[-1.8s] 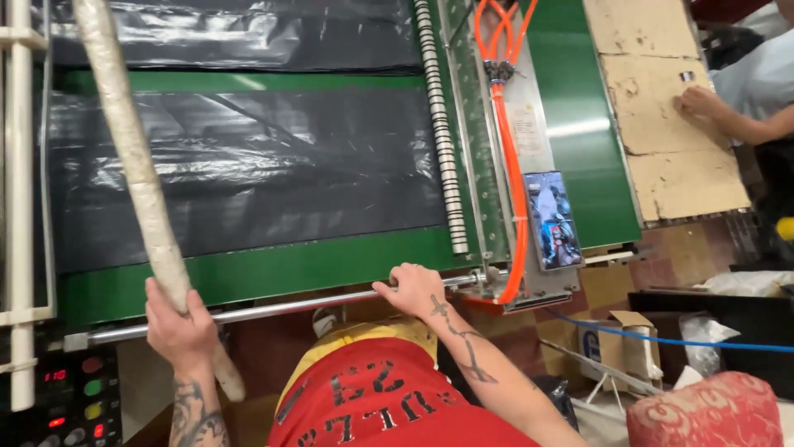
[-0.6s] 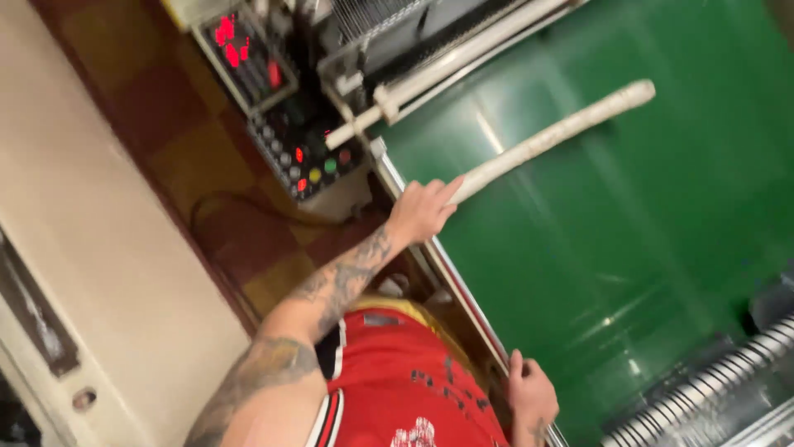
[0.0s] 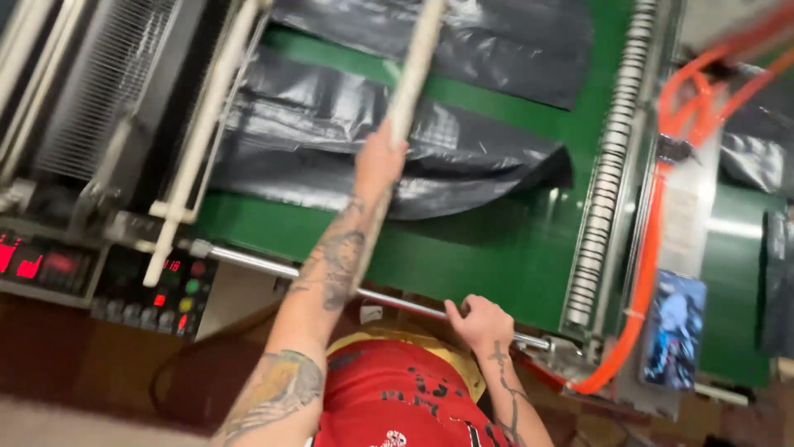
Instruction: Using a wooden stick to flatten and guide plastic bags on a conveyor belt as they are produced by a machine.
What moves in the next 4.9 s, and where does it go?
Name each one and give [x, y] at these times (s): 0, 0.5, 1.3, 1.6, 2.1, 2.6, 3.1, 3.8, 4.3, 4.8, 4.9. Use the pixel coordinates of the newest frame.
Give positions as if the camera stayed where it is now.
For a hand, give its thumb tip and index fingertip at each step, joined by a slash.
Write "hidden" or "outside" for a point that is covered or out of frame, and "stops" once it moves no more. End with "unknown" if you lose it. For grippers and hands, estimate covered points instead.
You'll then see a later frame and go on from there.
long pale wooden stick: [399, 124] [418, 166] [273, 146] [268, 149] [293, 138] [462, 168] [297, 133] [296, 110] [475, 194] [246, 112] [253, 112]
left hand: [404, 144]/[388, 120] [405, 199]/[400, 174] [286, 233]/[262, 216] [280, 234]/[256, 217] [313, 172]/[284, 147] [464, 182]/[450, 153] [300, 221]/[280, 192] [311, 171]/[288, 143] [460, 227]/[457, 192] [274, 206]/[245, 184] [274, 202]/[243, 180]
right hand: [448, 303]/[466, 319] [446, 303]/[467, 314] [456, 298]/[470, 317] [452, 301]/[465, 321] [454, 272]/[479, 251] [455, 275]/[473, 261] [458, 274]/[478, 249] [460, 275]/[478, 253] [461, 275]/[478, 261] [457, 273]/[480, 248] [458, 273]/[481, 250]

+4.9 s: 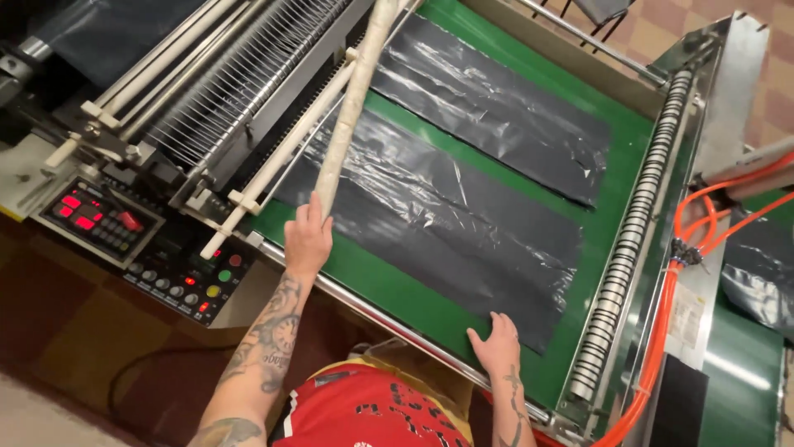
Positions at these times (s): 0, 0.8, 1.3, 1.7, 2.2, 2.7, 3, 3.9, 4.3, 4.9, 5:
long pale wooden stick: [340, 143] [481, 237] [431, 211] [328, 154] [351, 156] [504, 238] [430, 204] [379, 165] [497, 245] [346, 164] [338, 153]
left hand: [331, 219]/[313, 193] [469, 256]/[466, 228] [406, 257]/[407, 227] [327, 231]/[308, 209] [354, 202]/[339, 177] [494, 251]/[492, 238] [408, 243]/[408, 214] [381, 200]/[372, 174] [495, 255]/[491, 231] [334, 231]/[323, 203] [327, 229]/[313, 202]
right hand: [471, 329]/[495, 313] [470, 334]/[487, 321] [482, 324]/[492, 319] [479, 323]/[487, 317] [473, 325]/[485, 322] [470, 332]/[481, 327] [478, 324]/[487, 317] [476, 330]/[489, 322] [474, 335]/[485, 328] [476, 327]/[488, 320] [476, 326]/[487, 321]

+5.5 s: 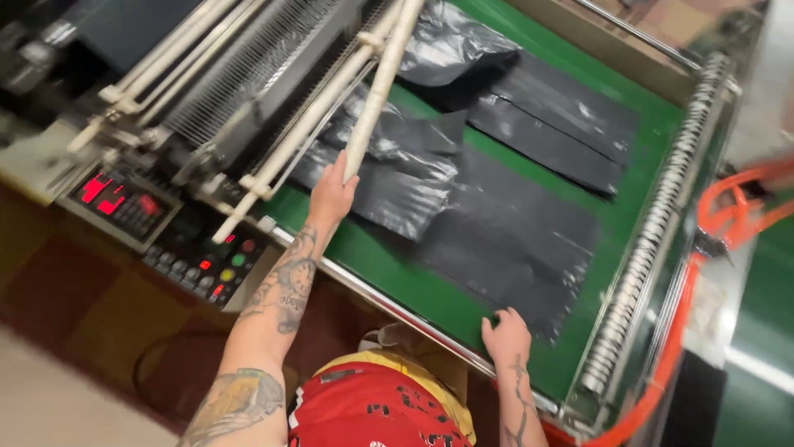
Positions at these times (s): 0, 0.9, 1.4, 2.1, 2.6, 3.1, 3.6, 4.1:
long pale wooden stick: [362, 134] [406, 186] [339, 130] [522, 220] [507, 198] [399, 107] [498, 169] [493, 223]
left hand: [359, 180]/[349, 153] [381, 232]/[380, 203] [334, 193]/[320, 167] [527, 224]/[520, 203] [503, 207]/[503, 184] [396, 147]/[388, 118] [501, 180]/[489, 168] [487, 235]/[490, 233]
right hand: [487, 319]/[498, 315] [493, 314]/[504, 307] [484, 315]/[503, 305] [484, 327]/[497, 320] [485, 328]/[498, 320] [475, 340]/[480, 358] stops

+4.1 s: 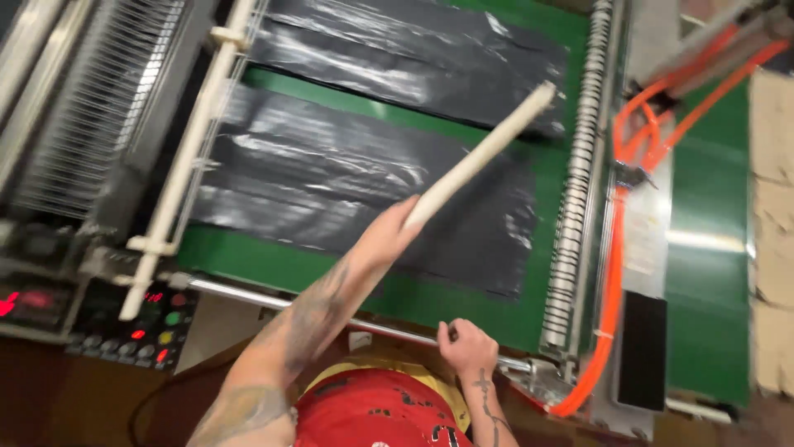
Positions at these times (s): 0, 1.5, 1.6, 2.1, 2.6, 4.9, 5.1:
long pale wooden stick: [424, 209] [468, 198] [442, 209] [322, 163] [274, 151] [233, 124] [369, 157]
left hand: [421, 224]/[425, 219] [474, 188]/[472, 175] [448, 206]/[444, 190] [291, 248]/[286, 215] [281, 260]/[273, 253] [251, 171]/[226, 139] [369, 176]/[360, 152]
right hand: [444, 326]/[453, 340] [443, 318]/[453, 320] [449, 318]/[457, 319] [351, 300]/[357, 279] [314, 276]/[321, 257] [398, 344]/[417, 327] [407, 347]/[422, 335]

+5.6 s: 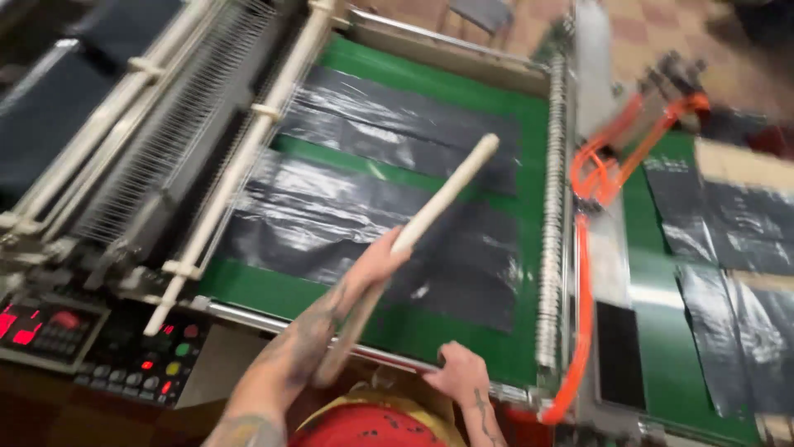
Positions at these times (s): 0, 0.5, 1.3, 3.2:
long pale wooden stick: [402, 246] [319, 240] [280, 175] [248, 199]
left hand: [408, 255]/[407, 239] [316, 300]/[296, 276] [291, 229]/[270, 205] [258, 220]/[236, 204]
right hand: [424, 376]/[443, 366] [432, 330]/[443, 307] [447, 349]/[457, 352] [436, 336]/[445, 340]

